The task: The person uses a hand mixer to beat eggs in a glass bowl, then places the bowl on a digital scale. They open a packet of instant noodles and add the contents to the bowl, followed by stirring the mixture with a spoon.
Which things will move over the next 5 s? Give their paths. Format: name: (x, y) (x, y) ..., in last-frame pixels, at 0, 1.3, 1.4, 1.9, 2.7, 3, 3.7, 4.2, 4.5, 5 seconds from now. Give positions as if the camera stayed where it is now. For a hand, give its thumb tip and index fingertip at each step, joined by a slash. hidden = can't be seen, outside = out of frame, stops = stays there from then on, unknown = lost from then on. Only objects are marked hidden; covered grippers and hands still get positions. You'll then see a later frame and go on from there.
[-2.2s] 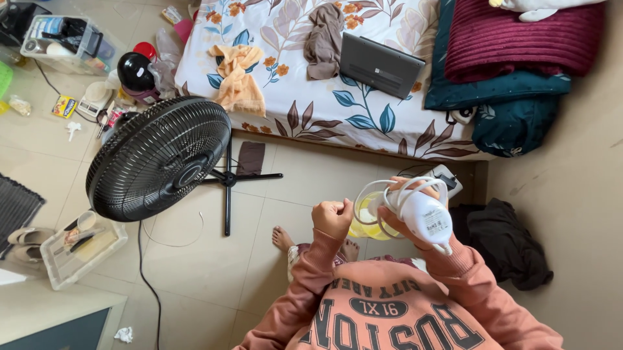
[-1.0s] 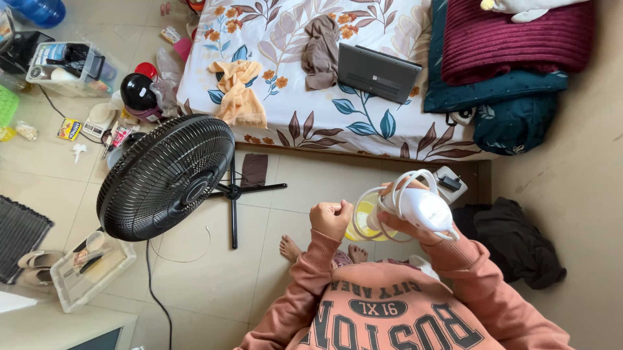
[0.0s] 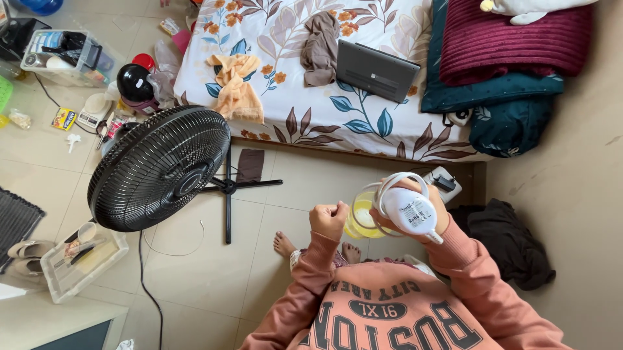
right hand: (373, 215)/(382, 188) (373, 225)/(378, 195) (367, 223)/(374, 197) (376, 210)/(387, 189) (368, 224)/(377, 204) (376, 226)/(381, 196) (377, 216)/(390, 188) (372, 219)/(387, 191) (375, 215)/(385, 190) (370, 210)/(382, 186)

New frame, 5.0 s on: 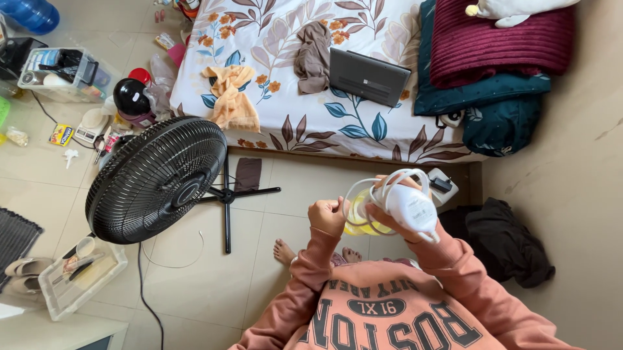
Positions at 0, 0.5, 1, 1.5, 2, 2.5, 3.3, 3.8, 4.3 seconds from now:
white electric hand mixer with cord: (403, 203) (398, 204) (277, 229) (120, 295) (60, 289) (32, 201) outside outside outside
clear measuring cup of yellow mixture: (360, 214) (351, 215) (281, 240) (185, 278) (144, 258) (117, 215) (50, 155) outside outside
left hand: (344, 197)/(339, 214) (325, 203)/(324, 221) (252, 236)/(255, 257) (158, 284)/(171, 297) (126, 264)/(140, 279) (95, 215)/(105, 228) (30, 152)/(38, 169) outside outside
right hand: (367, 210)/(379, 185) (364, 213)/(371, 188) (251, 245)/(252, 219) (115, 325)/(98, 300) (55, 310)/(40, 290) (34, 226)/(12, 206) outside outside outside

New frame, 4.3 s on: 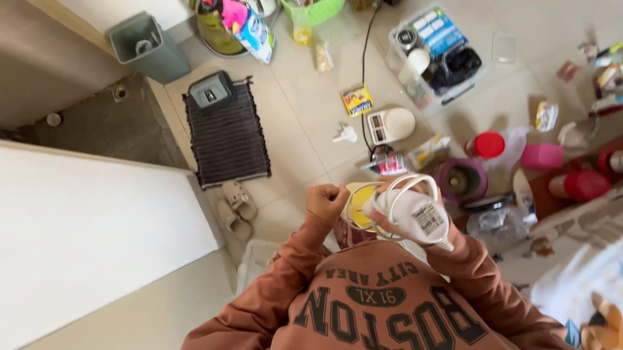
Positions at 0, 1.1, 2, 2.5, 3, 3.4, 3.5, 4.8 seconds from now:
white electric hand mixer with cord: (411, 211) (347, 61) (339, 107) (334, 122) (311, 140) (303, 159) (297, 158) (330, 146)
clear measuring cup of yellow mixture: (362, 205) (337, 89) (343, 112) (330, 124) (318, 137) (312, 140) (313, 140) (334, 142)
left hand: (345, 186)/(336, 201) (344, 78)/(331, 84) (351, 100)/(334, 100) (341, 105)/(324, 108) (324, 114)/(305, 118) (313, 120)/(296, 122) (313, 120)/(296, 124) (339, 130)/(331, 129)
right hand: (373, 216)/(383, 193) (317, 58)/(335, 41) (328, 89)/(349, 86) (319, 96)/(335, 101) (307, 117)/(321, 121) (302, 131)/(321, 137) (298, 133)/(322, 138) (327, 135)/(338, 135)

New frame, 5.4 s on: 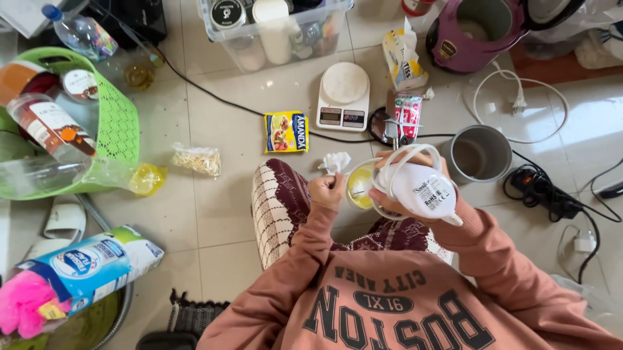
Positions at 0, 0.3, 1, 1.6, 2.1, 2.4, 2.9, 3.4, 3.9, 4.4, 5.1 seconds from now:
white electric hand mixer with cord: (417, 188) (406, 190) (413, 182) (420, 181) (422, 181) (430, 184) (438, 181) (465, 158) (477, 152) (464, 147) (458, 141)
clear measuring cup of yellow mixture: (364, 185) (361, 181) (365, 181) (366, 184) (368, 185) (368, 186) (371, 186) (373, 184) (372, 168) (375, 160) (375, 159)
left hand: (342, 173)/(337, 189) (344, 170)/(339, 184) (343, 173)/(341, 190) (345, 174)/(340, 189) (346, 174)/(345, 190) (347, 175)/(344, 191) (348, 174)/(342, 190) (348, 177)/(346, 192) (347, 170)/(344, 183) (351, 166)/(349, 178) (353, 166)/(350, 178)
right hand: (374, 200)/(382, 169) (371, 197)/(378, 165) (369, 189)/(379, 159) (378, 194)/(387, 168) (384, 185)/(403, 148) (386, 186)/(400, 167) (396, 183)/(415, 153) (443, 154)/(461, 137) (494, 137)/(484, 138) (472, 136)/(468, 132) (463, 130)/(462, 127)

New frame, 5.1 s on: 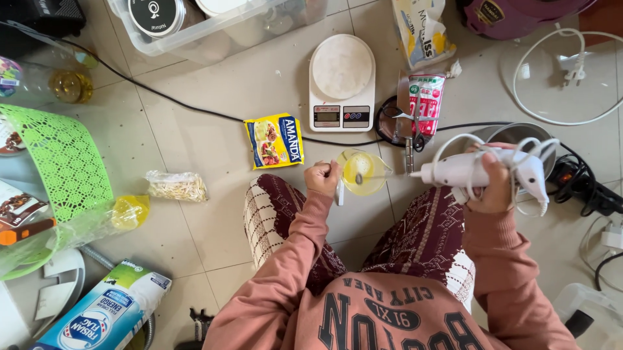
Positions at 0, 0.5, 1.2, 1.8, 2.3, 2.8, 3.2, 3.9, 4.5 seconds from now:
white electric hand mixer with cord: (479, 170) (482, 136) (463, 120) (468, 126) (454, 221) (478, 327) (483, 348) (482, 347) outside
clear measuring cup of yellow mixture: (362, 173) (360, 145) (356, 114) (351, 91) (326, 52) stops
left hand: (336, 162)/(332, 177) (331, 137)/(327, 153) (330, 112)/(329, 127) (320, 89)/(315, 83) (424, 239)/(420, 192) (474, 322)/(467, 287) (471, 337)/(466, 307) (453, 338)/(448, 318) outside/(457, 331)
right hand: (491, 158)/(492, 146) (515, 126)/(482, 129) (495, 113)/(471, 127) (505, 118)/(477, 128) (489, 210)/(462, 197) (502, 323)/(484, 289) outside/(469, 308) (439, 344)/(493, 343) (455, 347)/outside

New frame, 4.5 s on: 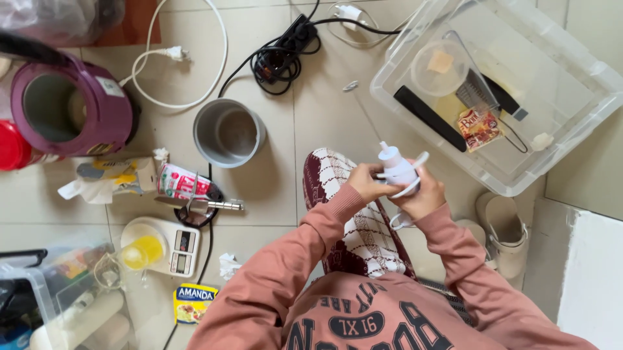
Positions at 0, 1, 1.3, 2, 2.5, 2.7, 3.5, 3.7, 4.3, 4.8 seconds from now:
white electric hand mixer with cord: (399, 171) (464, 118) (464, 115) (463, 115) (462, 118) (459, 113) (436, 171) (436, 171) hidden hidden
left hand: (401, 187)/(394, 171) (453, 133)/(441, 122) (453, 129)/(442, 117) (446, 127)/(437, 94) (438, 140)/(429, 106) (428, 142)/(420, 110) (258, 297)/(240, 292) (253, 322)/(237, 320) (219, 307)/(207, 306) (202, 263)/(195, 263)
right hand: (388, 193)/(404, 163) (442, 135)/(467, 119) (445, 130)/(468, 115) (446, 130)/(475, 112) (440, 140)/(478, 120) (431, 147)/(468, 121) (266, 281)/(249, 269) (246, 315)/(227, 308) (188, 301)/(173, 298) (182, 247)/(171, 245)

